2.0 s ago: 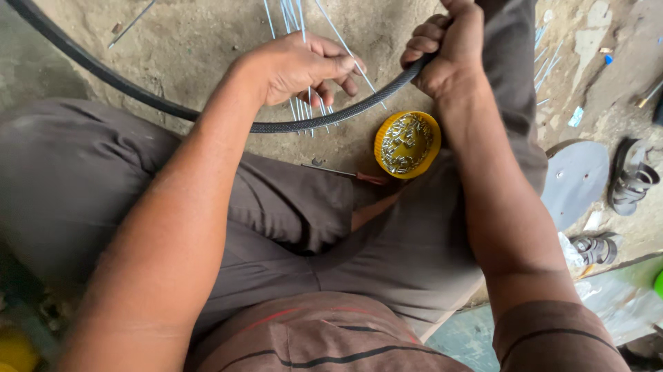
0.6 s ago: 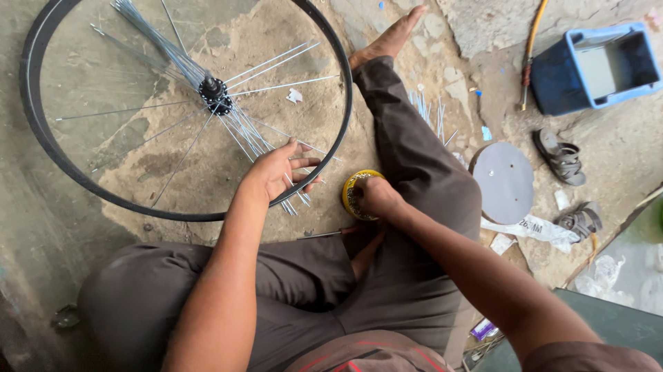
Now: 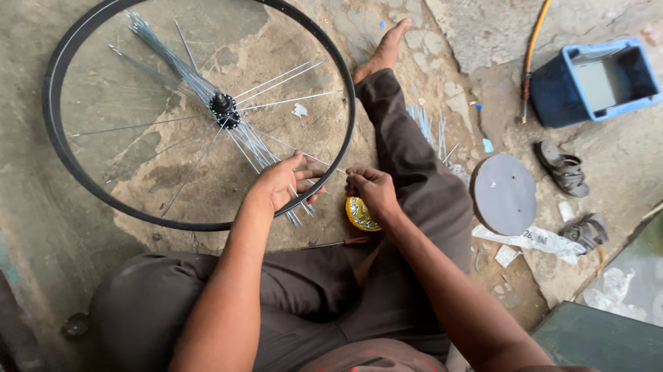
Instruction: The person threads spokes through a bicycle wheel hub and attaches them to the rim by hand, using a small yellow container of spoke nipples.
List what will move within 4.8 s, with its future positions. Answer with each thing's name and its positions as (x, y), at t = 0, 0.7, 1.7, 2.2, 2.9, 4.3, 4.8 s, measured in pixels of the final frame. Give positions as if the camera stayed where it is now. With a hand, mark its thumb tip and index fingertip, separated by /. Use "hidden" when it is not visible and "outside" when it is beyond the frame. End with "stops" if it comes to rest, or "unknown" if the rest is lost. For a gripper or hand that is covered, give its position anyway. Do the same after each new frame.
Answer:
black bicycle wheel with hub and spokes: (212, 109) (216, 103) (217, 98) (226, 101) (225, 102) (213, 112) (214, 109)
right hand: (352, 173)/(347, 173) (349, 168)/(344, 169) (346, 160)/(338, 182) (346, 163)/(344, 166) (353, 160)/(344, 164) (362, 206)/(362, 205) (362, 210)/(365, 207)

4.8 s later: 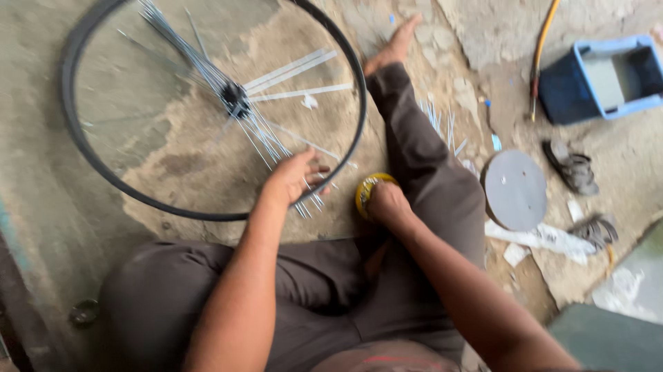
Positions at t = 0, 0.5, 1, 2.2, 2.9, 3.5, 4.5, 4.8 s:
black bicycle wheel with hub and spokes: (226, 100) (229, 102) (228, 103) (225, 98) (235, 105) (236, 104) stops
left hand: (310, 144)/(319, 154) (313, 156)/(318, 161) (314, 157)/(319, 163) (315, 154)/(320, 157) (309, 159)/(314, 161) (306, 158)/(312, 160) (306, 163)/(314, 164) (307, 165)/(314, 165)
right hand: (371, 201)/(374, 199) (370, 207)/(372, 201) (369, 206)/(371, 202) (373, 198)/(375, 197) (316, 212)/(319, 209) (315, 209)/(318, 206) (315, 198)/(306, 203) (313, 200)/(306, 212)

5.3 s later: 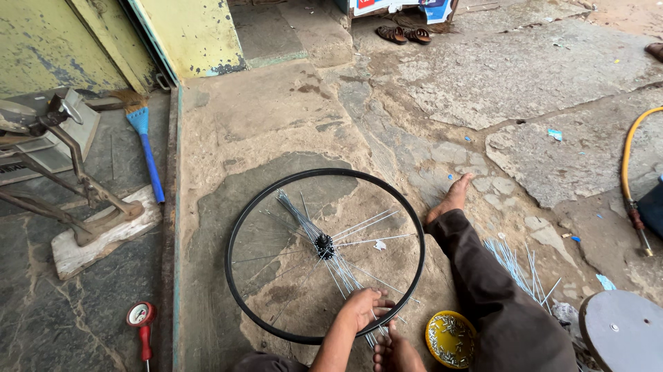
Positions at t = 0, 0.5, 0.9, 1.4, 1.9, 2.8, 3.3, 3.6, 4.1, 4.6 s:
black bicycle wheel with hub and spokes: (324, 249) (325, 248) (325, 248) (324, 250) (324, 247) (330, 250) (341, 271) (338, 276) (330, 255) (329, 251)
left hand: (380, 292)/(387, 294) (380, 291)/(386, 294) (380, 292)/(387, 294) (381, 292)/(386, 295) (382, 291)/(387, 292) (343, 297)/(332, 284) outside/(346, 365) outside (350, 278)/(350, 286) (350, 282)/(346, 275)
right hand: (389, 327)/(382, 341) (388, 331)/(385, 333) (389, 332)/(384, 333) (392, 331)/(387, 331) (380, 355)/(376, 363) (380, 348)/(369, 335) outside/(382, 360) outside/(380, 365) (359, 371)/(341, 359) (354, 258)/(350, 260)

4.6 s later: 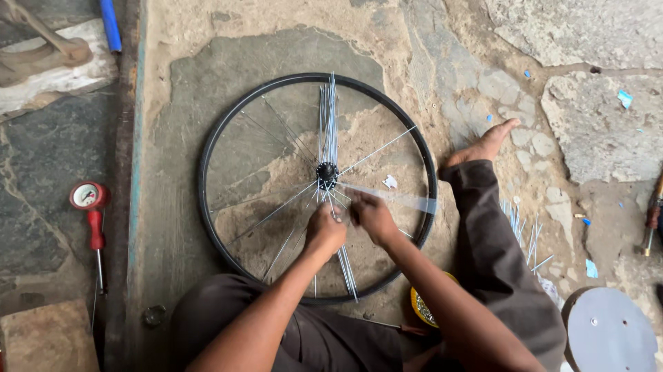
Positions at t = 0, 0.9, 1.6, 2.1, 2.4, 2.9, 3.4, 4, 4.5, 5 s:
left hand: (337, 222)/(336, 212) (339, 217)/(339, 211) (379, 255)/(381, 256) (382, 257)/(385, 253) (391, 256)/(394, 254) (403, 244)/(409, 251) (406, 248)/(411, 255) (407, 249)/(412, 255) (410, 261)/(409, 260) (403, 258)/(396, 251)
right hand: (351, 198)/(345, 198) (434, 198)/(434, 204) (431, 299)/(434, 287) (433, 289)/(433, 282) (397, 291)/(393, 275) (423, 298)/(414, 292) (430, 277)/(425, 269) (434, 281)/(437, 283) (422, 277)/(422, 273) (403, 271)/(403, 266)

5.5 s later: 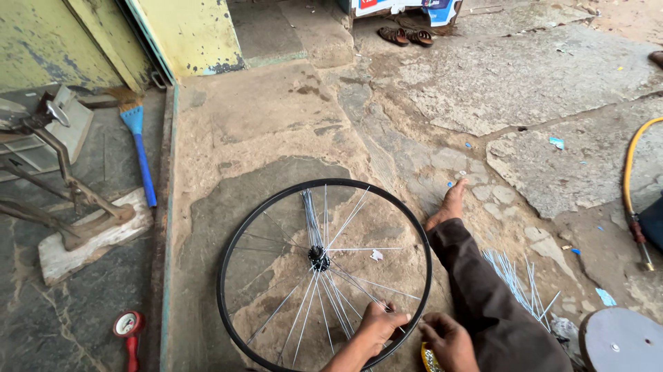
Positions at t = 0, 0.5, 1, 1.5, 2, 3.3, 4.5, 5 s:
right hand: (422, 327)/(421, 324) (464, 179)/(452, 193) (472, 190)/(449, 205) (420, 333)/(417, 333) (439, 341)/(444, 336) (421, 334)/(422, 332) (439, 365)/(440, 366) (439, 361)/(442, 364)

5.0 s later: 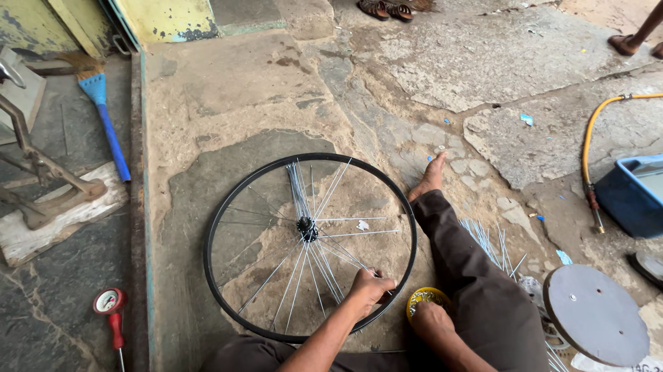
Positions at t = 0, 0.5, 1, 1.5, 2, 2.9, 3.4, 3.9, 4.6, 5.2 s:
left hand: (392, 285)/(385, 280) (391, 288)/(383, 279) (391, 286)/(382, 281) (390, 288)/(382, 280) (391, 287)/(377, 268) (382, 285)/(378, 285) stops
right hand: (418, 312)/(420, 316) (415, 316)/(419, 314) (416, 317)/(422, 312) (415, 316)/(420, 312) (412, 306)/(420, 307) (431, 288)/(428, 292) (410, 300)/(406, 298) (405, 297)/(410, 298) (397, 304)/(405, 306) (396, 304)/(404, 306)

